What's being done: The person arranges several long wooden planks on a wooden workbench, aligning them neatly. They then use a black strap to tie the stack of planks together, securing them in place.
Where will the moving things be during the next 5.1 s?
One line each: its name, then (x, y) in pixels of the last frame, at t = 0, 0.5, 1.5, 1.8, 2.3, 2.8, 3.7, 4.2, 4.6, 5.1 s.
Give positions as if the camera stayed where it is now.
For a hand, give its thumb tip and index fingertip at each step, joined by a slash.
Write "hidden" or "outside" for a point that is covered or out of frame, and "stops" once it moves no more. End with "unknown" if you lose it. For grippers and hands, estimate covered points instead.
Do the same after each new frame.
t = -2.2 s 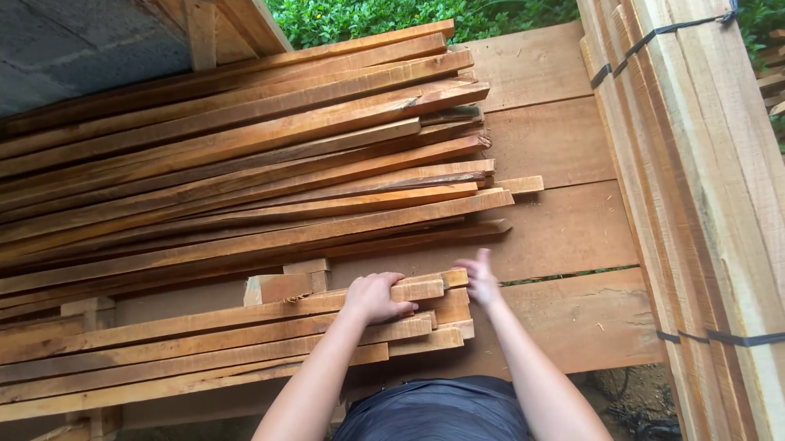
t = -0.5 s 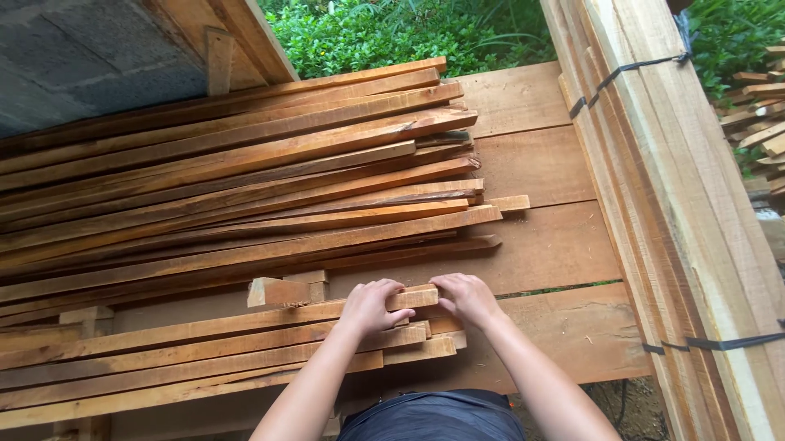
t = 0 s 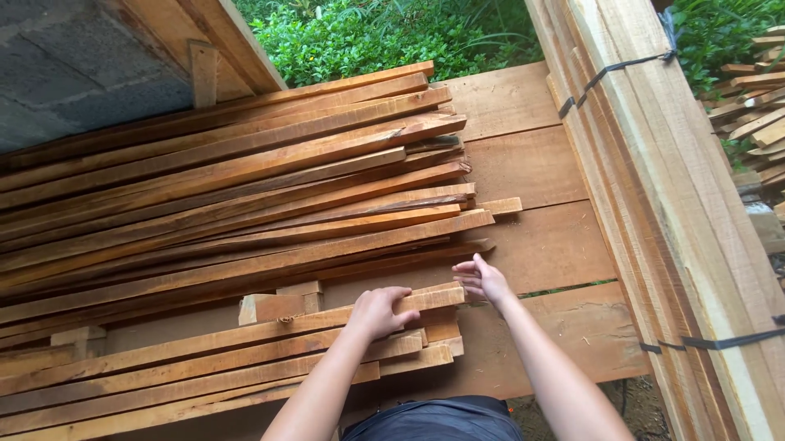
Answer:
stack of long wooden planks: (233, 366) (231, 362) (219, 366) (218, 368) (226, 371) (217, 381) (217, 380) (228, 375) (233, 366) (236, 365)
left hand: (417, 313)/(406, 294) (410, 314)/(407, 290) (398, 316)/(394, 295) (399, 315)/(395, 294) (368, 307)/(357, 288) (367, 313)/(358, 299) (368, 313)/(358, 301) (374, 314)/(360, 302) (381, 312)/(361, 305) (380, 310)/(362, 303)
right hand: (467, 262)/(453, 270) (451, 265)/(433, 278) (442, 274)/(418, 288) (443, 273)/(421, 287) (428, 341)/(439, 321) (397, 382)/(396, 322) (414, 376)/(401, 324) (476, 358)/(465, 301) (477, 248)/(467, 259) (457, 257)/(437, 283)

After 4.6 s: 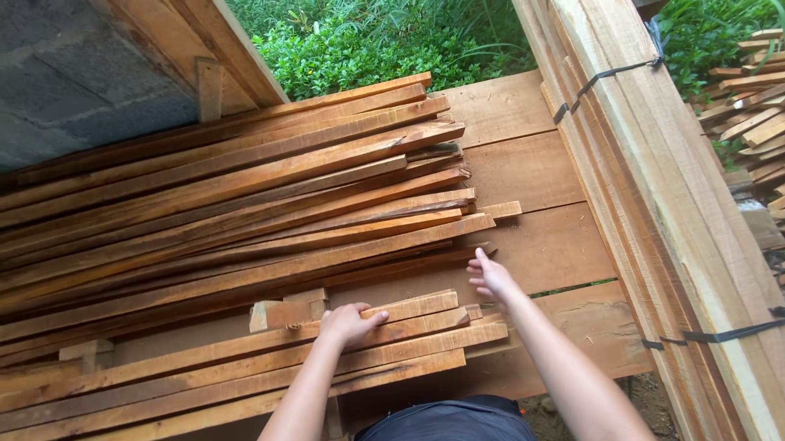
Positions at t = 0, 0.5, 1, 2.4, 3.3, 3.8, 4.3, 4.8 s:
right hand: (478, 250)/(469, 261) (459, 259)/(440, 286) (459, 264)/(437, 284) (483, 271)/(471, 288) (453, 277)/(435, 294) (516, 293)/(499, 310) (503, 296)/(479, 303) (493, 310)/(490, 327)

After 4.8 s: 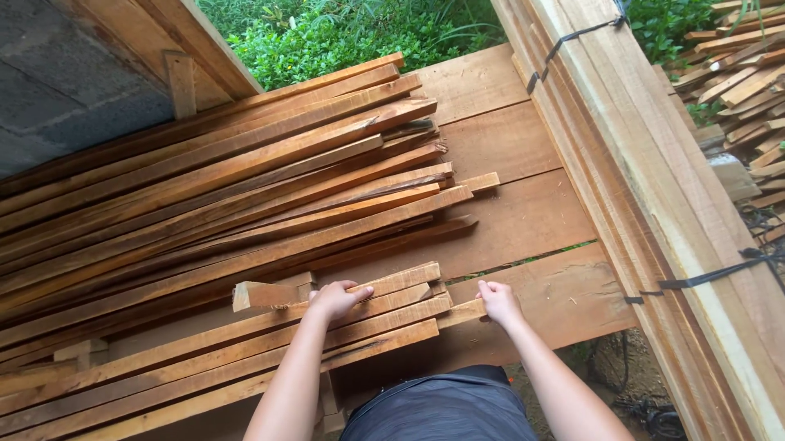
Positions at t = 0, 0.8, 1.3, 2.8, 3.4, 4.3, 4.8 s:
stack of long wooden planks: (233, 360) (227, 366) (226, 371) (129, 397) (143, 389) (144, 385) (153, 381)
left hand: (372, 290)/(355, 287) (371, 314)/(338, 290) (372, 321)/(343, 296) (196, 396)/(192, 377) (99, 414)/(140, 406) (140, 432)/(125, 366) (130, 421)/(149, 415)
right hand: (481, 281)/(479, 298) (477, 277)/(475, 295) (476, 280)/(481, 279) (255, 363)/(268, 325) (198, 413)/(228, 409) (195, 402)/(199, 394) (195, 394)/(203, 387)

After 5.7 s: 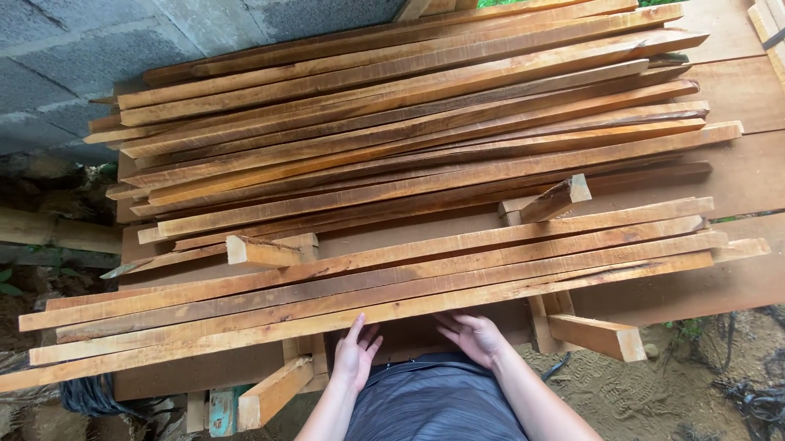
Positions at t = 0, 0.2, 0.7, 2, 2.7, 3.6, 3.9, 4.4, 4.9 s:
stack of long wooden planks: (374, 282) (376, 282) (382, 282) (382, 280) (379, 279) (382, 278) (385, 278) stops
right hand: (457, 316)/(444, 305) (457, 311)/(448, 302) (455, 308)/(447, 299) (473, 312)/(462, 302) (465, 310)/(455, 298) (437, 313)/(426, 307) (429, 315)/(417, 307) (424, 316)/(413, 309) (442, 311)/(432, 311)

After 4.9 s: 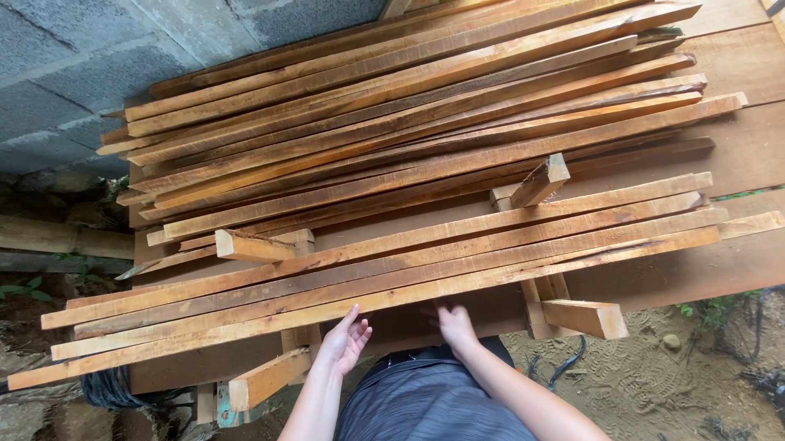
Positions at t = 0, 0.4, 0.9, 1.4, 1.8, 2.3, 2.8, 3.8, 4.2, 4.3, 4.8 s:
stack of long wooden planks: (383, 269) (380, 270) (378, 271) (374, 276) (371, 274) (435, 258) (465, 251) (498, 247) (507, 238) (521, 231) (518, 234)
left hand: (355, 308)/(360, 309) (355, 308)/(359, 310) (355, 308)/(360, 309) (355, 307)/(366, 311) (441, 295)/(431, 274) (499, 288)/(493, 224) (517, 278)/(503, 219) (648, 260)/(625, 189) (647, 259)/(623, 188) (650, 259)/(623, 190) (657, 252)/(637, 194)
right hand: (436, 302)/(427, 303) (430, 301)/(421, 299) (428, 306)/(418, 300) (428, 287)/(420, 302) (442, 306)/(444, 296) (614, 254)/(620, 190) (631, 255)/(633, 185) (682, 159)/(639, 188) (687, 161)/(664, 185) (700, 171)/(694, 177) (698, 195)/(699, 198)

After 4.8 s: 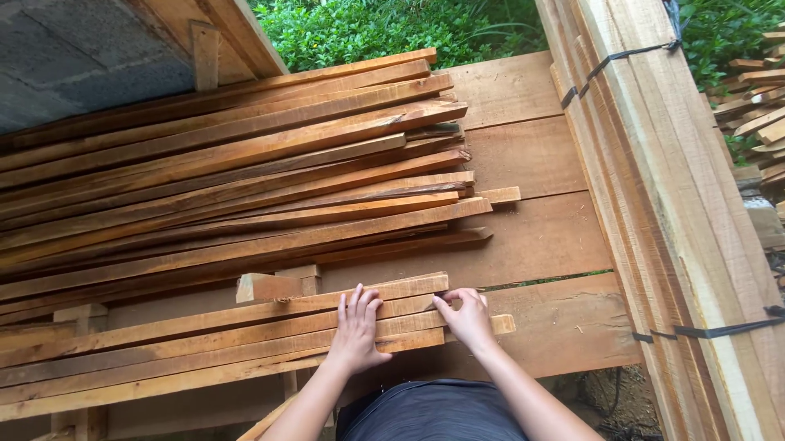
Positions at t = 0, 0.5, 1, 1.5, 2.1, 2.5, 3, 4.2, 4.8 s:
left hand: (390, 356)/(377, 299) (391, 359)/(378, 303) (405, 365)/(389, 292) (397, 362)/(388, 292) (395, 362)/(392, 291) (394, 361)/(394, 290) (397, 360)/(394, 290) stops
right hand: (435, 301)/(446, 300) (427, 311)/(438, 300) (443, 299)/(451, 296) (446, 251)/(431, 268) (446, 255)/(426, 274) (438, 307)/(450, 291) (454, 317)/(456, 297) (514, 275)/(492, 286) (506, 276)/(472, 287)

